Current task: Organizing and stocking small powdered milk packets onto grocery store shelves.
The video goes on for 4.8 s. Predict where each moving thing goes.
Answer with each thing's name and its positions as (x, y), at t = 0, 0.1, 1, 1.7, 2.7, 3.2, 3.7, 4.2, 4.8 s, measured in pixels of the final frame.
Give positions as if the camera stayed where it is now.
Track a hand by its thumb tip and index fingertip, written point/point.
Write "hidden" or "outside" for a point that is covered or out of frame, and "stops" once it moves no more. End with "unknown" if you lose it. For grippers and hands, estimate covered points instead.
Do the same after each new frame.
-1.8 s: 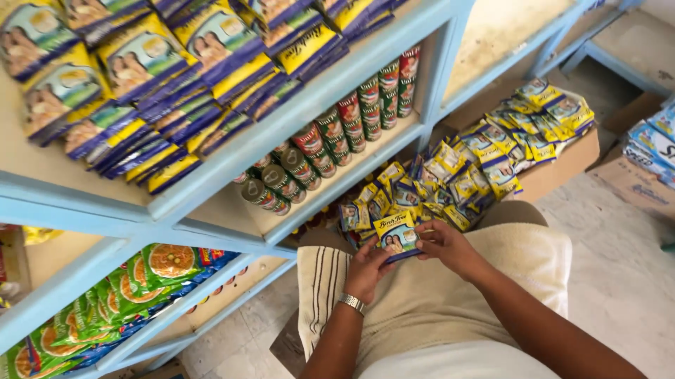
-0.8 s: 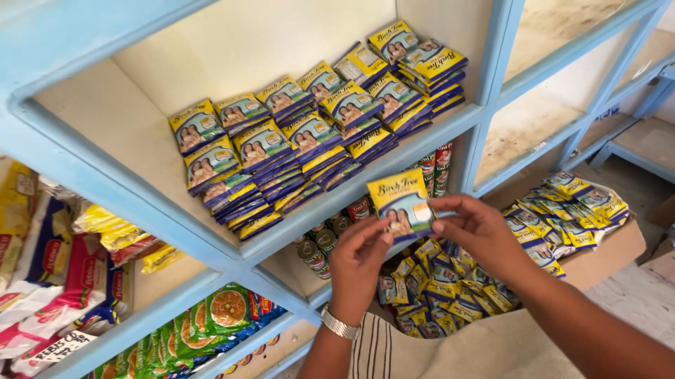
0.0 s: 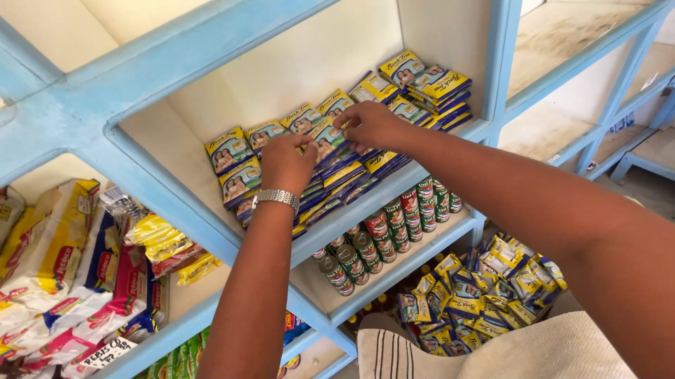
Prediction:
yellow and blue Birch Tree milk packet: (326, 140) (326, 141) (331, 139) (334, 165) hidden hidden hidden hidden hidden
yellow and blue Birch Tree twin milk packet: hidden hidden hidden hidden hidden hidden (447, 302) (440, 290) (451, 280)
left hand: (314, 145)/(310, 142) (313, 140)/(308, 133) (328, 142)/(325, 123) (389, 191)/(395, 169) (455, 332)/(459, 325) (455, 330)/(458, 325) (447, 314)/(438, 293) (447, 299)/(437, 287) (452, 297)/(448, 287)
right hand: (346, 135)/(336, 129) (347, 137)/(339, 130) (368, 146)/(359, 130) (485, 230)/(482, 220) (460, 318)/(456, 301) (456, 331)/(458, 321) (452, 296)/(443, 286) (448, 294)/(440, 266) (460, 284)/(453, 274)

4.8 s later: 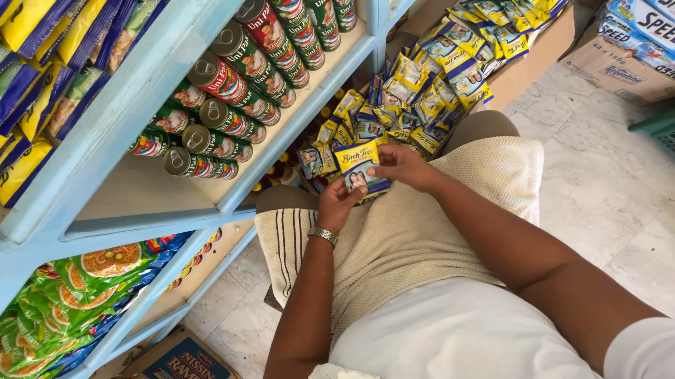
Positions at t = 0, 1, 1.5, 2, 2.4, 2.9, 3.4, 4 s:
yellow and blue Birch Tree twin milk packet: (362, 168) (361, 163) (367, 184) (363, 179) (371, 180) (377, 171) (367, 174) (359, 176)
left hand: (364, 187)/(360, 175) (363, 191)/(360, 179) (357, 186)/(358, 179) (368, 197)/(351, 170) (366, 195)/(358, 172) (374, 206)/(364, 175) (356, 184)/(357, 180) (349, 182)/(337, 163)
right hand: (370, 172)/(363, 160) (374, 158)/(372, 163) (371, 174)/(367, 168) (371, 181)/(366, 162) (380, 154)/(374, 162) (385, 154)/(382, 147) (377, 162)/(371, 151) (369, 178)/(357, 155)

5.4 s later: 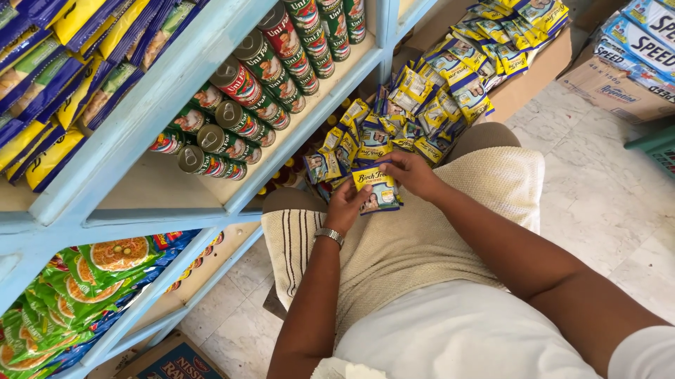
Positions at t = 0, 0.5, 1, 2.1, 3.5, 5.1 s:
yellow and blue Birch Tree twin milk packet: (376, 189) (371, 195) (363, 186) (308, 115) outside outside
left hand: (368, 186)/(365, 175) (359, 186)/(363, 195) (358, 190)/(351, 177) (313, 151)/(299, 124) outside outside
right hand: (381, 168)/(378, 166) (376, 190)/(378, 175) (379, 187)/(378, 169) (368, 135)/(359, 112) outside outside

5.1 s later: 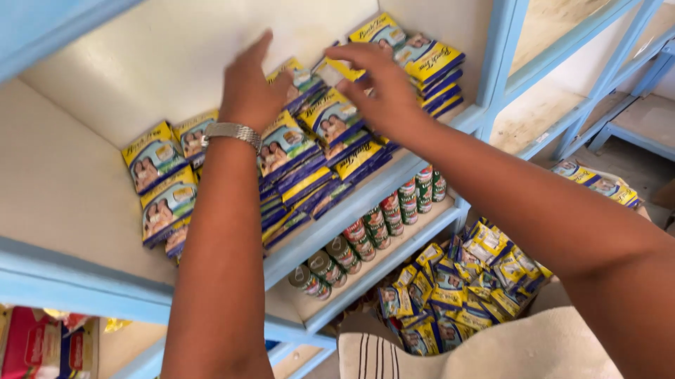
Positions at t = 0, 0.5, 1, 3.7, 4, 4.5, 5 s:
left hand: (291, 74)/(273, 39) (420, 310)/(423, 295) (416, 325)/(417, 307) unknown

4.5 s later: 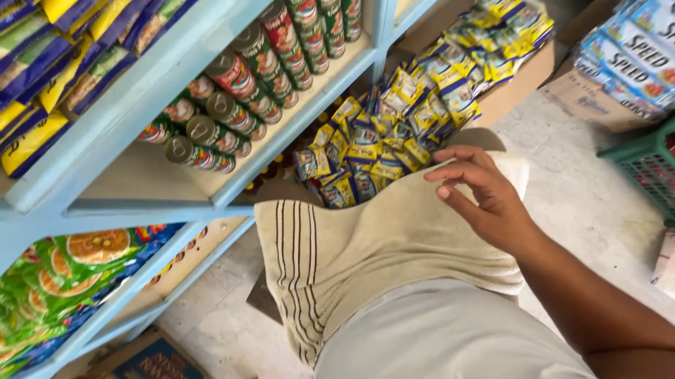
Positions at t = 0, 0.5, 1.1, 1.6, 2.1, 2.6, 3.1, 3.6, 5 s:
yellow and blue Birch Tree milk packet: hidden hidden (365, 178) (365, 178) (364, 182) (351, 174) (361, 172) (382, 183) (378, 179)
right hand: (441, 190)/(432, 177) (417, 155)/(408, 144) (376, 184)/(368, 173) (380, 192)/(375, 168) (376, 183)/(370, 162) (368, 167)/(368, 166) (379, 158)/(375, 161) (400, 167)/(392, 165) (402, 175)/(395, 168)

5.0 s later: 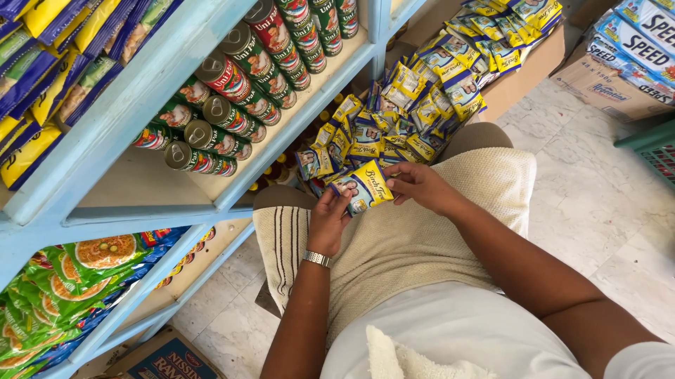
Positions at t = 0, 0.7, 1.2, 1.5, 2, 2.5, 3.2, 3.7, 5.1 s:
yellow and blue Birch Tree milk packet: (363, 188) (364, 191) (364, 200) (364, 197) (362, 170) (361, 162) (339, 112) outside outside
left hand: (347, 191)/(350, 185) (350, 201)/(347, 190) (339, 203)/(344, 201) (336, 206)/(342, 203) (337, 195)/(341, 189) (342, 196)/(338, 175) (325, 164)/(310, 134) (251, 32)/outside outside
right hand: (389, 183)/(382, 175) (389, 182)/(382, 177) (388, 191)/(382, 180) (389, 187)/(386, 179) (380, 188)/(385, 142) (388, 180)/(385, 153) (382, 136)/(373, 96) outside outside

